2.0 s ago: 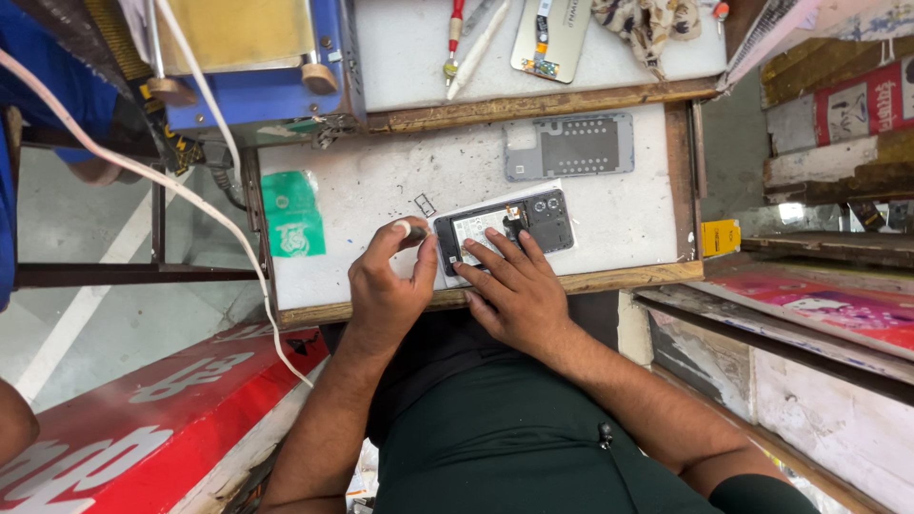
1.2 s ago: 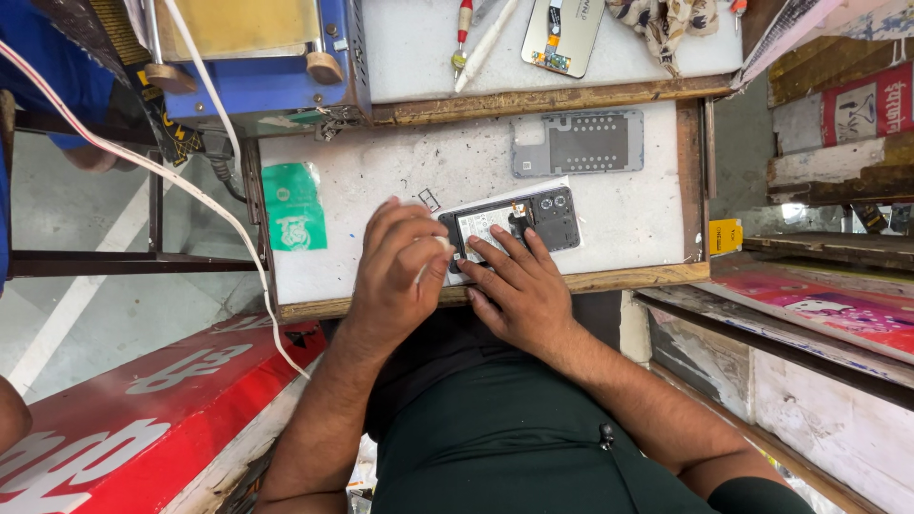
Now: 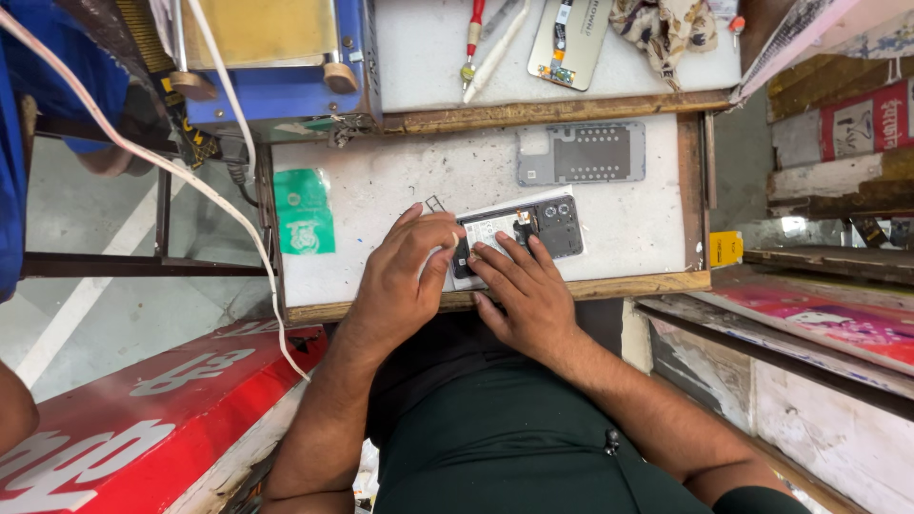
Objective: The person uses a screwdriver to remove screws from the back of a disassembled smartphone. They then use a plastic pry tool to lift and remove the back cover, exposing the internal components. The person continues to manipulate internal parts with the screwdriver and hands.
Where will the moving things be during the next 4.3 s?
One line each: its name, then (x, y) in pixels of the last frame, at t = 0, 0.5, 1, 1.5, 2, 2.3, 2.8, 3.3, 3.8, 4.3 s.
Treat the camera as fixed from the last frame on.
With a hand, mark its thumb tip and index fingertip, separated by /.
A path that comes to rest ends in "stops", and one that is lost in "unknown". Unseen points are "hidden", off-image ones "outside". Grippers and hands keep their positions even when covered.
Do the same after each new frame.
small dark screwdriver with cream ends: (453, 240) (434, 253) (446, 267) (465, 276) (467, 273) (476, 271) (475, 265) (477, 276) (477, 267) (475, 260)
left hand: (457, 248)/(455, 231) (452, 259)/(422, 246) (461, 275)/(435, 263) (471, 279)/(462, 266) (474, 282)/(477, 264) (471, 293)/(470, 266) (482, 290)/(470, 261) (482, 282)/(477, 270) (484, 275)/(478, 256) (487, 272)/(477, 253)

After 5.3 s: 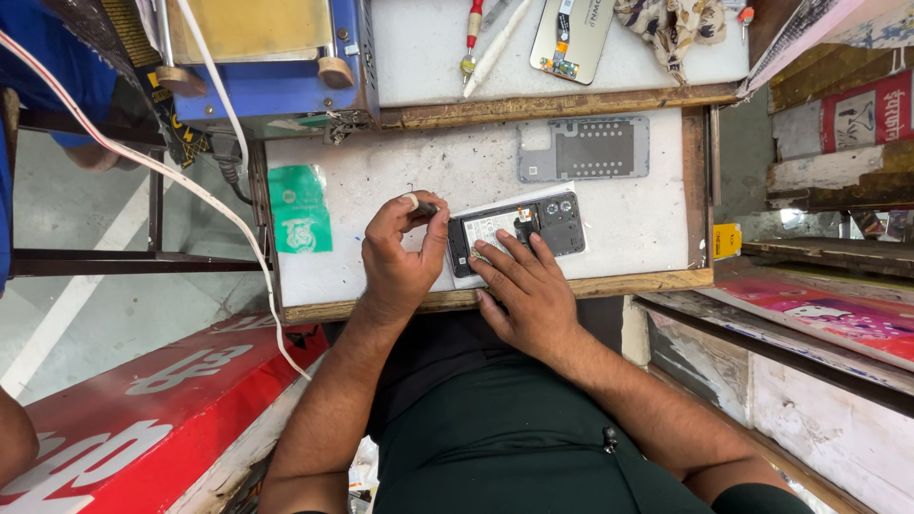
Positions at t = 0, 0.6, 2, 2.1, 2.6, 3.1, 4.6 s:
small dark screwdriver with cream ends: (421, 207) (446, 222) (442, 210) (455, 212) (463, 212) (443, 205) (541, 215)
left hand: (446, 213)/(410, 202) (465, 228)/(444, 220) (460, 212)/(442, 193) (462, 219)/(459, 200) (471, 219)/(463, 202) (454, 214)/(435, 199) (539, 219)/(540, 197)
right hand: (480, 292)/(473, 259) (478, 292)/(472, 256) (480, 291)/(472, 257) (480, 292)/(472, 258) (478, 290)/(471, 254) (487, 302)/(471, 279) (583, 231)/(580, 201)

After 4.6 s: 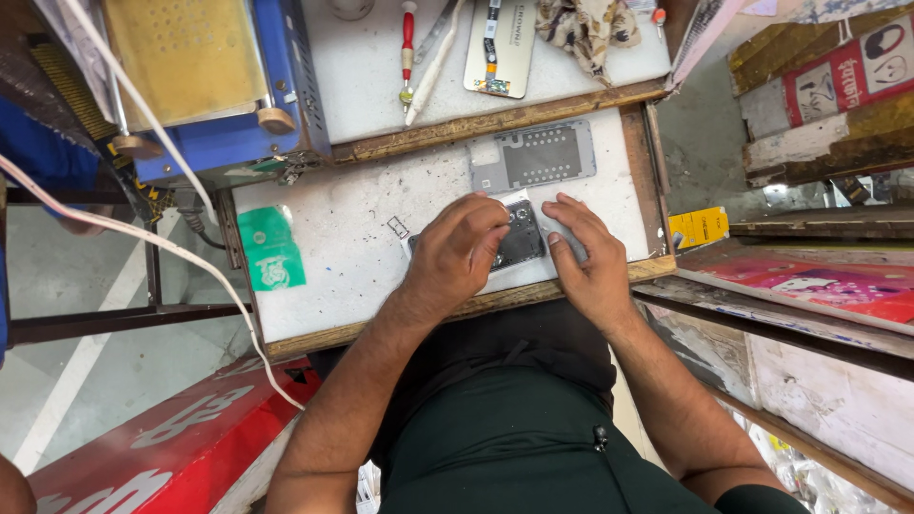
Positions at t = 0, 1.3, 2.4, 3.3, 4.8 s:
small dark screwdriver with cream ends: (507, 227) (518, 230) (502, 188) (536, 194) (547, 195)
left hand: (508, 231)/(502, 210) (518, 241)/(526, 217) (519, 200)/(496, 175) (537, 201)/(534, 178) (544, 200)/(551, 173)
right hand: (555, 237)/(548, 208) (523, 273)/(531, 208) (519, 270)/(540, 196) (522, 268)/(551, 190) (525, 265)/(558, 185)

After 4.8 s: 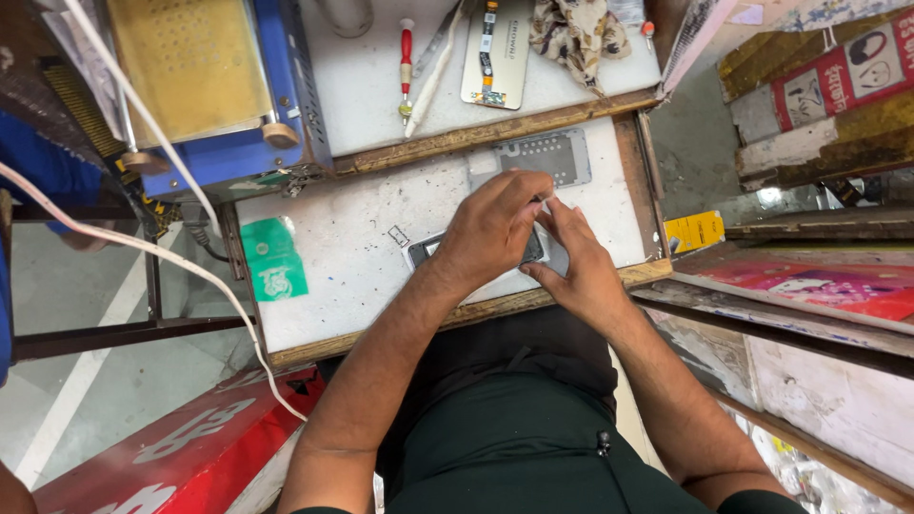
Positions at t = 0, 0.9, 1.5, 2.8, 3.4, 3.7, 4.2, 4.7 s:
small dark screwdriver with cream ends: (544, 203) (534, 185) (526, 226) (549, 226) (570, 235) (574, 230) hidden hidden
left hand: (541, 208)/(547, 182) (533, 200)/(532, 169) (537, 241)/(523, 211) (551, 238)/(554, 211) (555, 244)/(572, 220) (570, 252)/(570, 214) (575, 252)/(578, 217) (571, 247)/(581, 220)
right hand: (524, 272)/(554, 193) (521, 269)/(551, 190) (526, 265)/(545, 192) (531, 264)/(539, 206) (538, 264)/(540, 212) (549, 263)/(552, 239) (548, 262)/(546, 225) (546, 265)/(544, 237)

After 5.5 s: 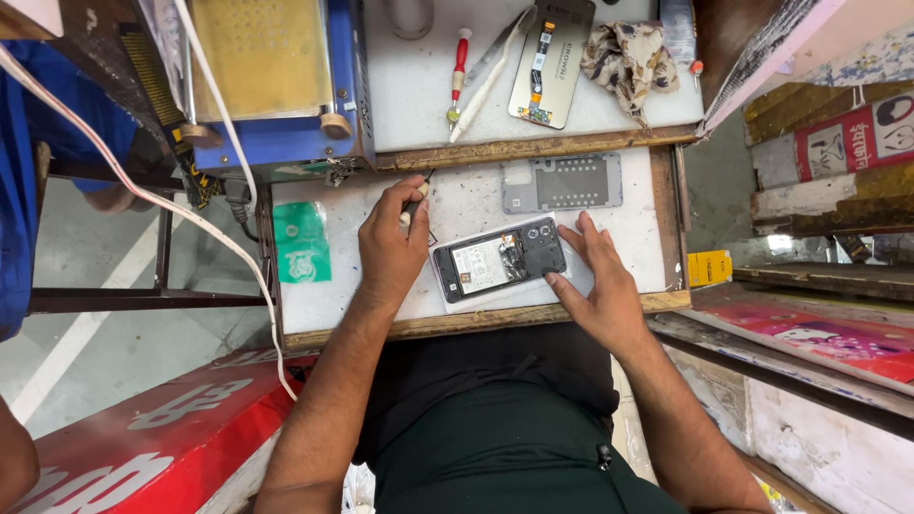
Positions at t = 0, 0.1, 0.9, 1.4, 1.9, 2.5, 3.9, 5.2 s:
small dark screwdriver with cream ends: (414, 204) (415, 205) (307, 247) (315, 231) (317, 225) (314, 226) (313, 228) (355, 201)
left hand: (425, 202)/(416, 194) (428, 202)/(420, 194) (327, 238)/(294, 244) (331, 216)/(306, 233) (333, 212)/(309, 228) (330, 212)/(307, 229) (331, 213)/(305, 233) (361, 198)/(358, 184)

